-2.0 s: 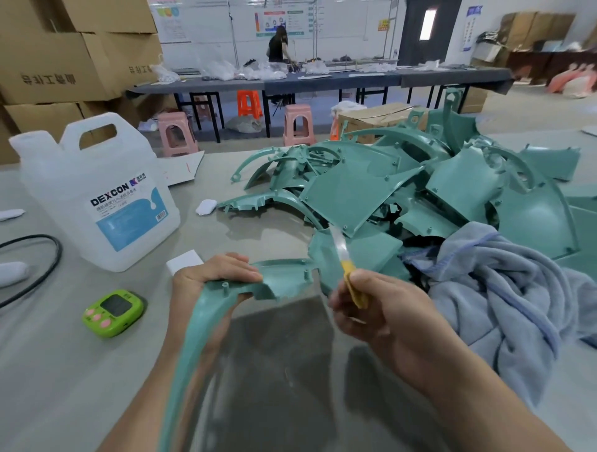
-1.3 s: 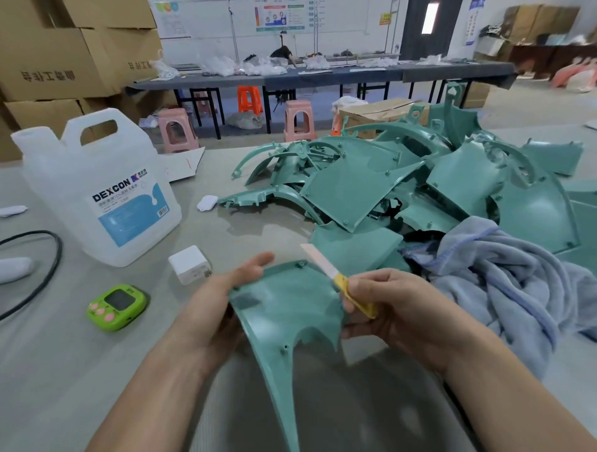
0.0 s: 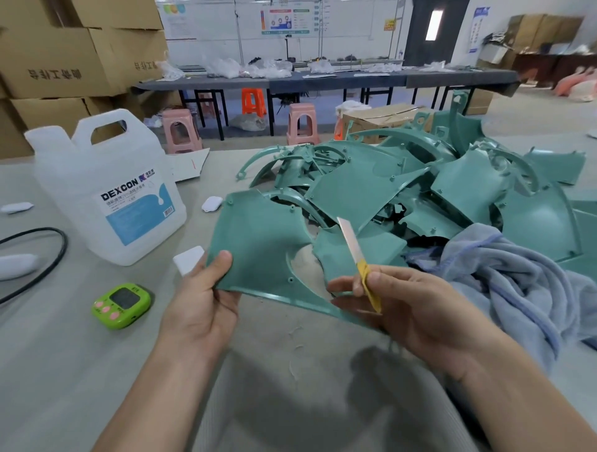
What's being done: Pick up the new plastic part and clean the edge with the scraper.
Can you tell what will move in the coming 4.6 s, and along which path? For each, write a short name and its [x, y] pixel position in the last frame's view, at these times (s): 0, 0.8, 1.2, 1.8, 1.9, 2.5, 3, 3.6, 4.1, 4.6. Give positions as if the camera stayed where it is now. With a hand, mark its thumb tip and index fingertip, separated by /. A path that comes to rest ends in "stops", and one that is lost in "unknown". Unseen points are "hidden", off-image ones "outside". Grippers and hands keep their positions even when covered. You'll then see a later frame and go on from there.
green plastic part: [261, 247] [280, 258] [223, 230] [285, 259] [287, 257] [288, 261] [305, 257] [306, 270] [313, 270] [315, 256]
yellow-handled scraper knife: [360, 264] [393, 248] [395, 237] [319, 278] [335, 265] [325, 268] [362, 246] [367, 252] [375, 244] [410, 229]
left hand: [232, 254]/[238, 237] [261, 267]/[256, 241] [219, 247]/[214, 220] [276, 274]/[283, 239] [281, 272]/[284, 240] [282, 271]/[288, 247] [288, 275]/[299, 253] [288, 293]/[311, 274] [298, 270]/[266, 225] [295, 262]/[282, 264]
right hand: [357, 289]/[352, 296] [403, 255]/[391, 260] [399, 250]/[391, 268] [329, 286]/[332, 306] [342, 277]/[342, 300] [330, 277]/[329, 297] [368, 257]/[365, 280] [365, 264]/[347, 278] [373, 256]/[367, 264] [401, 244]/[387, 254]

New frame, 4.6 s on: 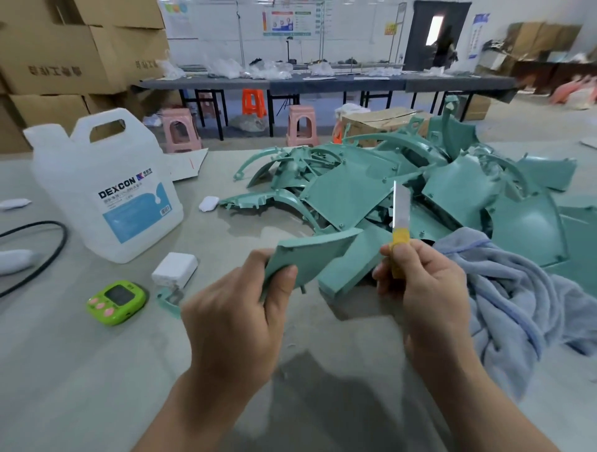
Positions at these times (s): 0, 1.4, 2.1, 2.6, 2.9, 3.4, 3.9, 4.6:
green plastic part: [306, 256] [295, 264] [304, 262] [294, 263] [298, 265] [299, 264] [295, 256] [286, 264]
yellow-handled scraper knife: [400, 231] [324, 257] [348, 256] [332, 254] [344, 251] [348, 247] [363, 248] [318, 268]
left hand: [286, 261]/[274, 263] [288, 259]/[288, 269] [288, 261]/[285, 279] [289, 268]/[286, 259] [291, 270]/[285, 257] [288, 271]/[283, 259] [272, 262]/[274, 264] [280, 261]/[278, 262]
right hand: [392, 246]/[377, 256] [323, 270]/[317, 284] [349, 265]/[345, 283] [340, 268]/[338, 287] [350, 266]/[345, 281] [352, 263]/[347, 280] [367, 264]/[361, 283] [325, 281]/[330, 305]

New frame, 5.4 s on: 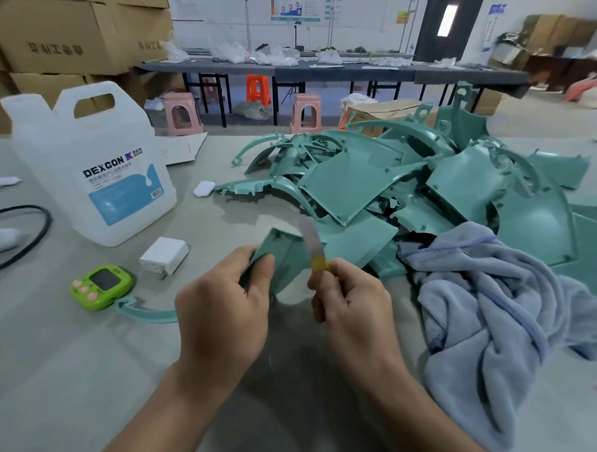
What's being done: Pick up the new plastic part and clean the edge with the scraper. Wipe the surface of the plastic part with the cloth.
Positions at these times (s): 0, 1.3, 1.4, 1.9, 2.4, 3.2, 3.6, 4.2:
green plastic part: [282, 256] [293, 268] [290, 263] [283, 257] [291, 289] [270, 255] [276, 250] [220, 248]
yellow-handled scraper knife: [315, 253] [373, 248] [371, 256] [372, 304] stops
blue-grey cloth: [490, 312] [490, 312] [490, 312] [490, 312] [490, 312] [490, 312] [474, 311] [295, 293]
left hand: [264, 254]/[263, 254] [267, 290]/[296, 283] [252, 287]/[281, 280] [265, 254]/[274, 239] [263, 236]/[275, 233] [290, 267]/[287, 263] [264, 265]/[265, 243] [242, 254]/[257, 243]
right hand: [319, 270]/[317, 296] [380, 267]/[372, 280] [379, 273]/[372, 286] [332, 285]/[335, 247] [330, 291]/[334, 297] [308, 314]/[277, 263] [446, 289]/[444, 256] [245, 246]/[232, 214]

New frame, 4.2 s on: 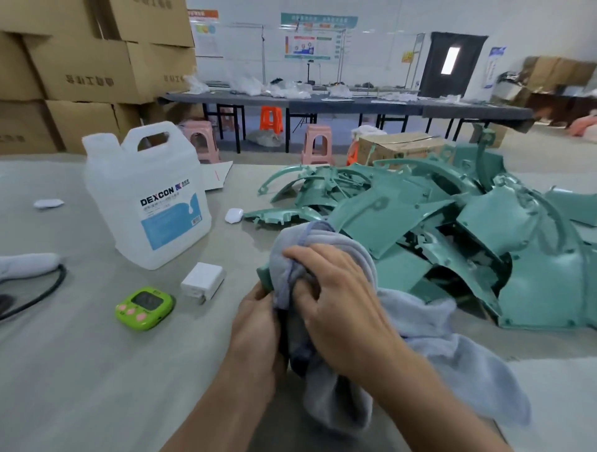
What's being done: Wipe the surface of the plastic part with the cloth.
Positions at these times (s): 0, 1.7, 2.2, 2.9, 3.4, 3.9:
green plastic part: [267, 277] hidden [256, 257] [266, 305] [298, 283] [335, 312]
blue-grey cloth: [359, 326] [359, 338] [355, 347] [443, 337] [466, 334] [466, 334]
right hand: [295, 276]/[282, 245] [321, 264]/[316, 263] [268, 339]/[245, 313] [448, 265]/[423, 235] [312, 317]/[292, 274] [351, 273]/[352, 292]

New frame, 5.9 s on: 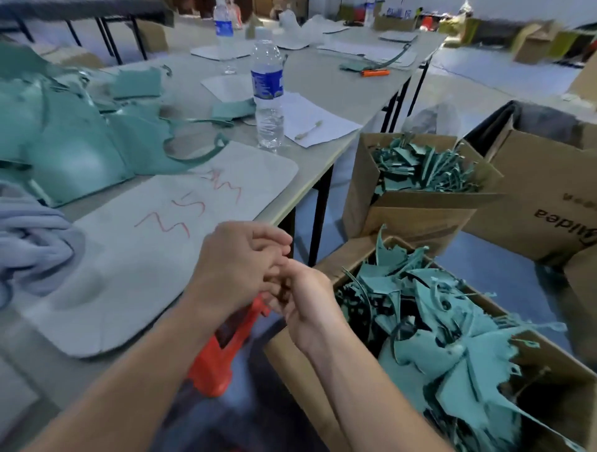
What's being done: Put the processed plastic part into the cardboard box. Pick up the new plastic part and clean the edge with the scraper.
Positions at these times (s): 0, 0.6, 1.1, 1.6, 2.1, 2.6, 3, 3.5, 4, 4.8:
blue-grey cloth: [33, 244] [33, 244] [33, 244] [33, 244] [33, 244] outside outside outside stops
left hand: [278, 251]/[292, 242] outside outside outside outside outside outside outside outside outside
right hand: [272, 279]/[262, 266] outside outside outside outside outside outside outside outside outside

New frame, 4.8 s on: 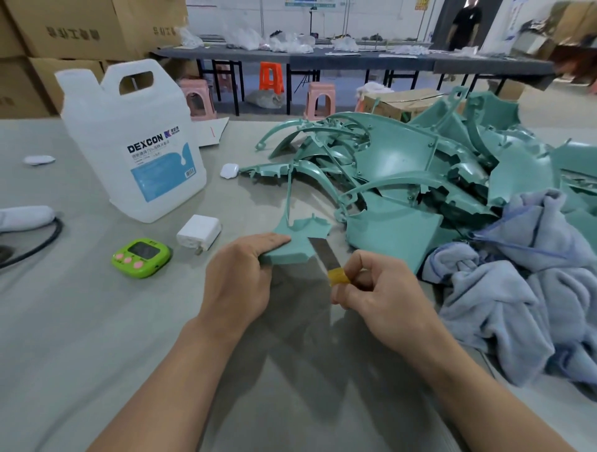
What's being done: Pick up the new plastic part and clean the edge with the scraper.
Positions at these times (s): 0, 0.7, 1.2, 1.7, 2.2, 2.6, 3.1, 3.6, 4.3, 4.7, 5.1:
yellow-handled scraper knife: [333, 267] [325, 269] [362, 243] [379, 238] [360, 244] [405, 213] [352, 249] [385, 214] [352, 249] [344, 253] [354, 251]
green plastic part: [294, 240] [297, 241] [303, 231] [309, 240] [301, 241] [266, 213] [290, 266] [323, 238] [284, 246] stops
left hand: [260, 265]/[284, 238] [269, 258]/[290, 236] [282, 247]/[295, 226] [296, 249]/[312, 233] [295, 246]/[303, 233] [272, 246]/[268, 214] [285, 276]/[296, 252] [257, 231]/[271, 220] [268, 241]/[271, 235] [267, 243]/[273, 242] [270, 243]/[276, 241]
right hand: [330, 289]/[339, 288] [322, 288]/[334, 287] [356, 266]/[361, 273] [372, 249]/[379, 259] [358, 256]/[367, 264] [394, 236]/[392, 244] [354, 262]/[338, 263] [379, 231]/[362, 223] [357, 261]/[352, 272] [354, 264]/[349, 274] [358, 258]/[355, 272]

